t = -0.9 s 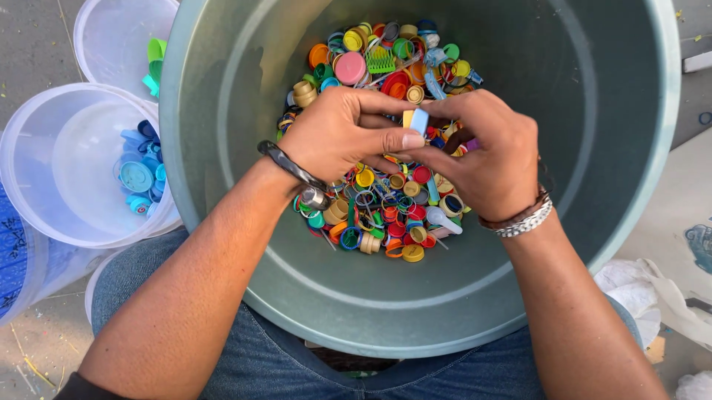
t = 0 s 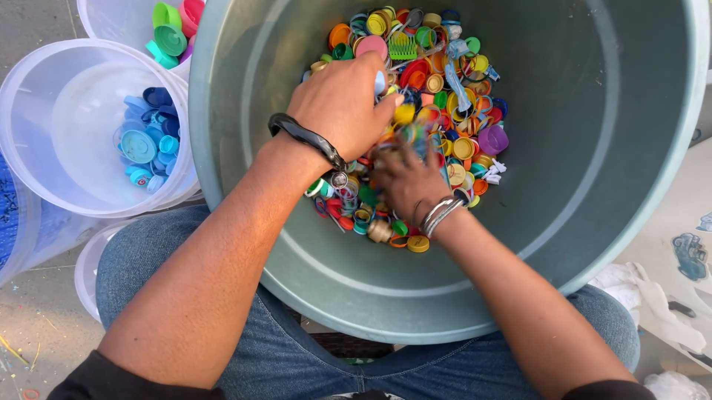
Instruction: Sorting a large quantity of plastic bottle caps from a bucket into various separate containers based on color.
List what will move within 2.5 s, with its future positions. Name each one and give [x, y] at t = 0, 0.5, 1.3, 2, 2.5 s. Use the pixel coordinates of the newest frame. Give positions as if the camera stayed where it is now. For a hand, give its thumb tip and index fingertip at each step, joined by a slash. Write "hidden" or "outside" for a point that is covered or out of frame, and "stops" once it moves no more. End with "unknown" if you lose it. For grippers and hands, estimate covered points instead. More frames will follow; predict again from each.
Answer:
light blue plastic cap: [379, 82] hidden hidden [412, 128] [380, 56]
light blue plastic ring: hidden hidden hidden [422, 150] [413, 83]
left hand: [396, 100]/[373, 81] [380, 103]/[360, 83] [353, 105]/[355, 98] [420, 159]/[417, 132] [413, 61]/[412, 57]
right hand: [385, 201]/[372, 179] [390, 198]/[381, 182] [352, 209]/[343, 186] [434, 162]/[434, 150] [396, 224]/[391, 222]

